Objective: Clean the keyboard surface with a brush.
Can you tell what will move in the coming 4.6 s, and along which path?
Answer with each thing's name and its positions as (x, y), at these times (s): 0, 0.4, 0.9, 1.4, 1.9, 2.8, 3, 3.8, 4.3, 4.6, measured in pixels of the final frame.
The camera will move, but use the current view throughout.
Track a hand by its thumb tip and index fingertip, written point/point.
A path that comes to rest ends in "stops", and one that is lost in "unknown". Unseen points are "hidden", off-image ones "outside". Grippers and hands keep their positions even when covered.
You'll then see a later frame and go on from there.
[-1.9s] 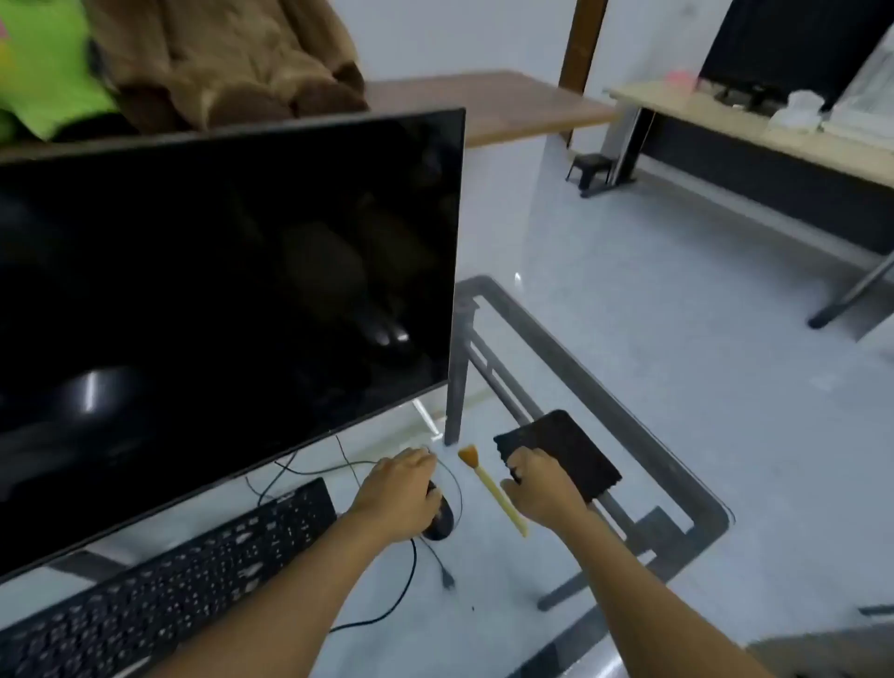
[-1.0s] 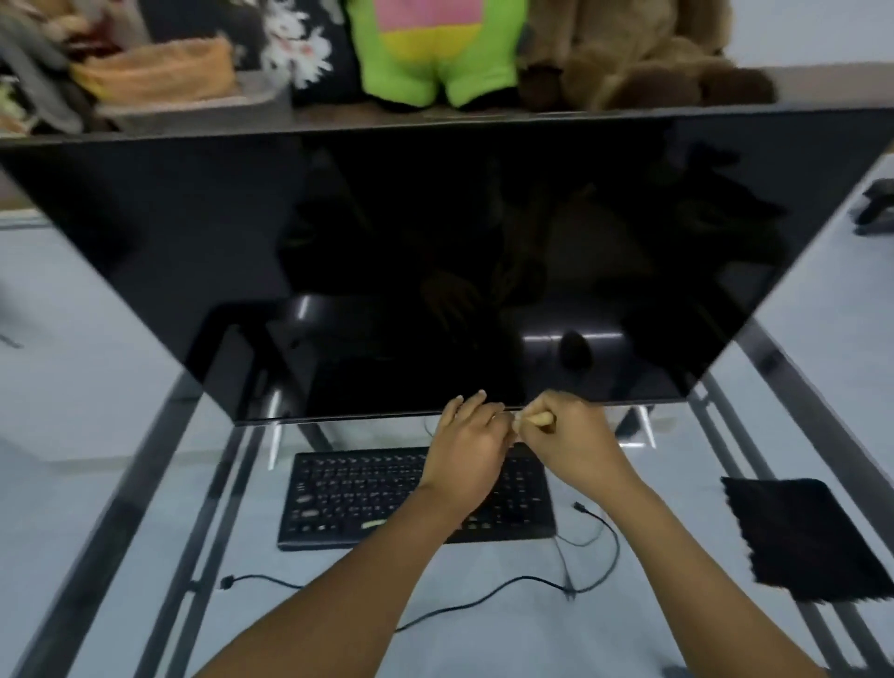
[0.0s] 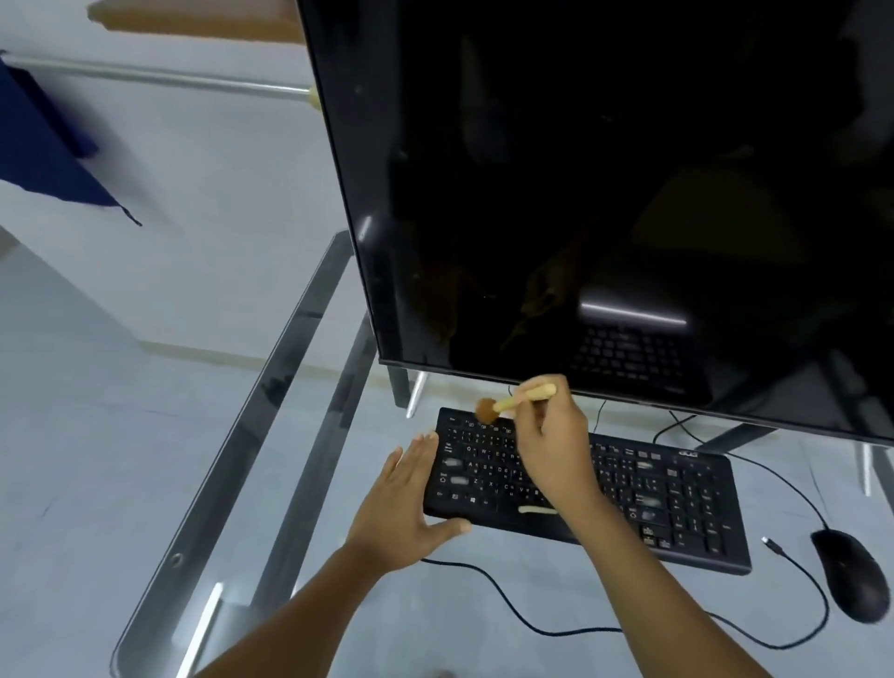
small yellow-handled brush: (514, 401) (498, 405) (519, 407) (537, 443) (524, 463) (533, 443) (557, 443) (620, 448) (656, 452) (661, 456)
left hand: (474, 519)/(437, 432) (472, 513)/(436, 432) (474, 513)/(435, 432) (476, 517)/(438, 433) (481, 527)/(437, 431) (492, 513)/(439, 423) stops
right hand: (520, 401)/(516, 398) (505, 398)/(501, 397) (518, 402)/(521, 404) (538, 428)/(541, 435) (535, 441)/(536, 446) (537, 414)/(542, 424) (565, 419)/(569, 431) (636, 433)/(631, 440) (669, 447)/(663, 447) (680, 447)/(672, 451)

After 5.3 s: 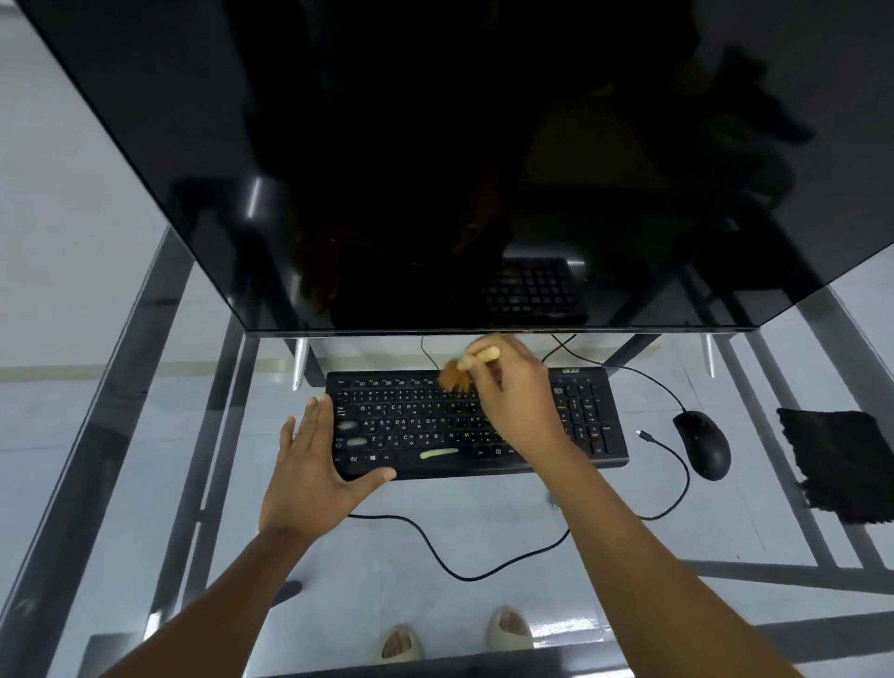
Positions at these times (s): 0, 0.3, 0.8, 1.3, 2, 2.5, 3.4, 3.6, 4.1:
small yellow-handled brush: (469, 363) (438, 362) (393, 359) (413, 408) (526, 396) (585, 365) (607, 389) (617, 385) (644, 388)
left hand: (394, 469)/(327, 390) (393, 467)/(328, 392) (392, 466)/(323, 390) (387, 468)/(323, 391) (489, 473)/(457, 392) (510, 435)/(485, 387) (526, 421)/(506, 377) stops
right hand: (473, 356)/(469, 359) (435, 355)/(431, 360) (395, 352)/(393, 353) (424, 388)/(422, 390) (545, 374)/(537, 378) (592, 357)/(587, 361) (626, 364)/(619, 371) (645, 362)/(635, 364) (666, 372)/(654, 376)

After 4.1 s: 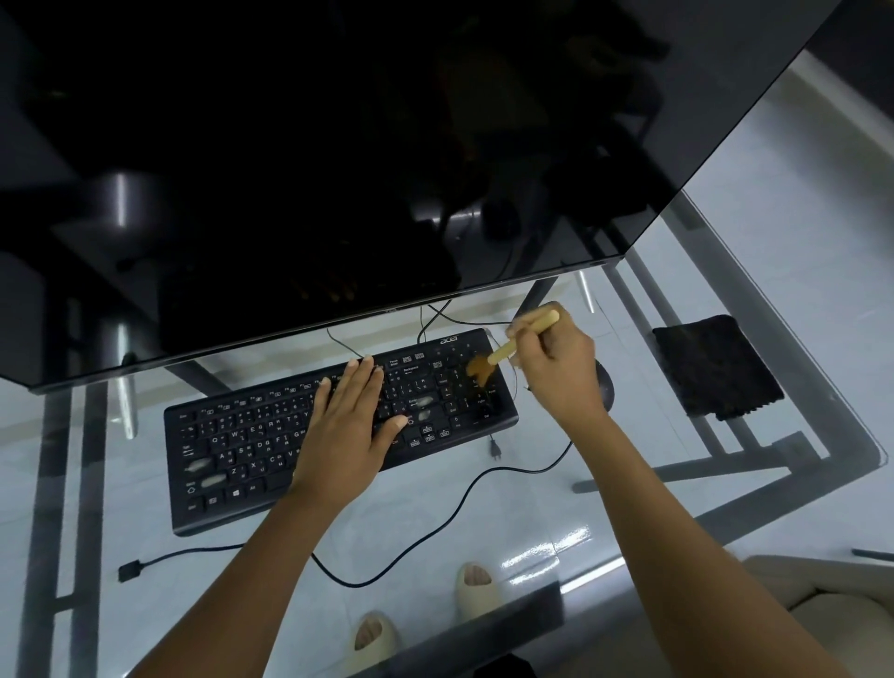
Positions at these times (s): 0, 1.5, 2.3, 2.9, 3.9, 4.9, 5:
small yellow-handled brush: (510, 348) (462, 339) (506, 375) (498, 341) (490, 383) (478, 348) (471, 352)
left hand: (402, 414)/(378, 365) (407, 416)/(377, 360) (422, 459)/(379, 361) (422, 457)/(378, 360) stops
right hand: (527, 326)/(517, 334) (474, 331)/(474, 328) (510, 350)/(517, 359) (503, 327)/(501, 336) (497, 353)/(508, 363) (487, 323)/(493, 330) (478, 323)/(483, 331)

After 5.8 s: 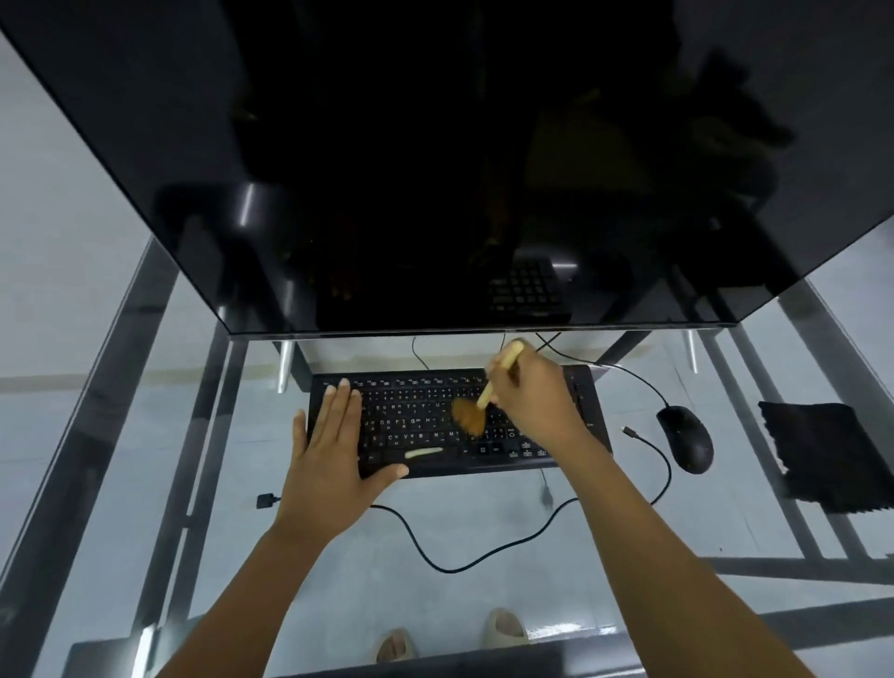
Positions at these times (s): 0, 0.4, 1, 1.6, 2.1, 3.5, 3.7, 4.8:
small yellow-handled brush: (489, 389) (510, 365) (432, 387) (384, 374) (338, 371) (364, 378) (362, 355) (429, 370)
left hand: (407, 463)/(356, 393) (387, 471)/(326, 399) (360, 473)/(308, 414) stops
right hand: (492, 364)/(494, 372) (509, 349)/(511, 360) (438, 358)/(443, 367) (383, 357)/(386, 364) (338, 356)/(337, 360) (366, 354)/(372, 361) (362, 345)/(360, 349) (434, 355)/(430, 361)

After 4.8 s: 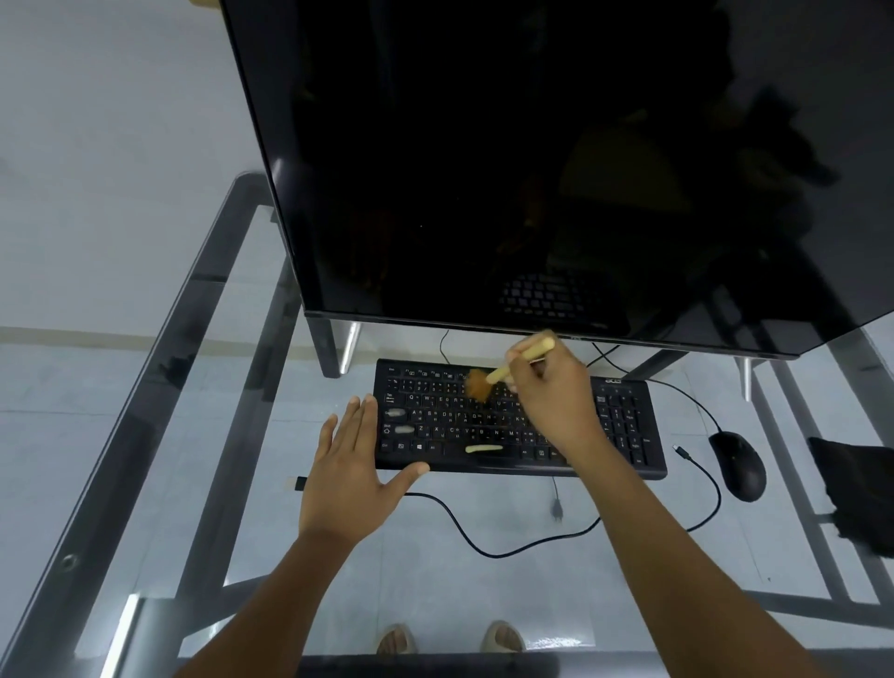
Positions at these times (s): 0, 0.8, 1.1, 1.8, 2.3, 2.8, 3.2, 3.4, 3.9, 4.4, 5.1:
small yellow-handled brush: (507, 368) (551, 368) (555, 379) (579, 404) (589, 400) (648, 396) (690, 389) (666, 420) (680, 445) (687, 417) (679, 384)
left hand: (424, 461)/(372, 398) (507, 458)/(461, 377) (534, 461)/(485, 370) (536, 465)/(487, 379) (565, 464)/(518, 380) (591, 460)/(549, 378) (609, 466)/(569, 375) (607, 469)/(568, 377) (605, 471)/(568, 379) stops
right hand: (514, 354)/(510, 359) (555, 358)/(551, 365) (561, 364)/(561, 374) (584, 378)/(583, 391) (598, 377)/(598, 385) (664, 373)/(661, 383) (697, 374)/(693, 387) (675, 395)/(676, 410) (697, 419)/(693, 431) (701, 399)/(698, 410) (684, 370)/(682, 379)

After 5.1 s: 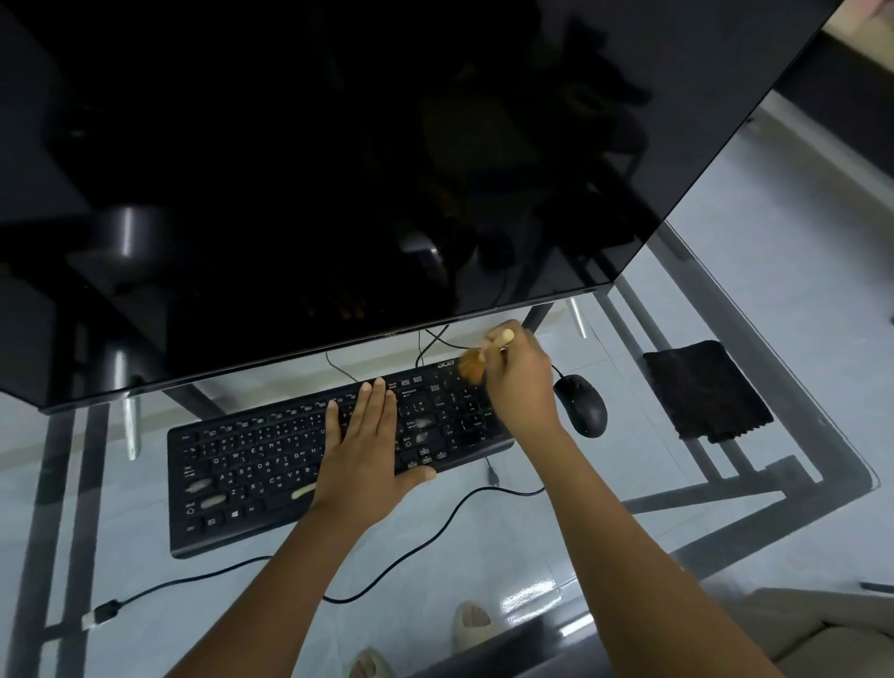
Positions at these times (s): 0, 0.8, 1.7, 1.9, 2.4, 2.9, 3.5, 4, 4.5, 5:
small yellow-handled brush: (486, 354) (402, 381) (338, 360) (300, 409) (240, 443) (169, 418) (184, 433) (190, 510) (254, 386) (236, 395)
left hand: (439, 464)/(388, 386) (324, 494)/(259, 438) (241, 524)/(152, 482) (238, 523)/(148, 482) (237, 527)/(158, 482) (239, 523)/(162, 481) (237, 525)/(155, 481) (243, 534)/(154, 481) (243, 526)/(168, 483) (244, 528)/(171, 485)
right hand: (487, 338)/(489, 348) (407, 366)/(403, 374) (332, 356)/(328, 364) (299, 387)/(297, 398) (237, 407)/(241, 413) (166, 394)/(173, 401) (180, 414)/(184, 418) (187, 493)/(189, 498) (248, 388)/(241, 393) (234, 394)/(227, 399)

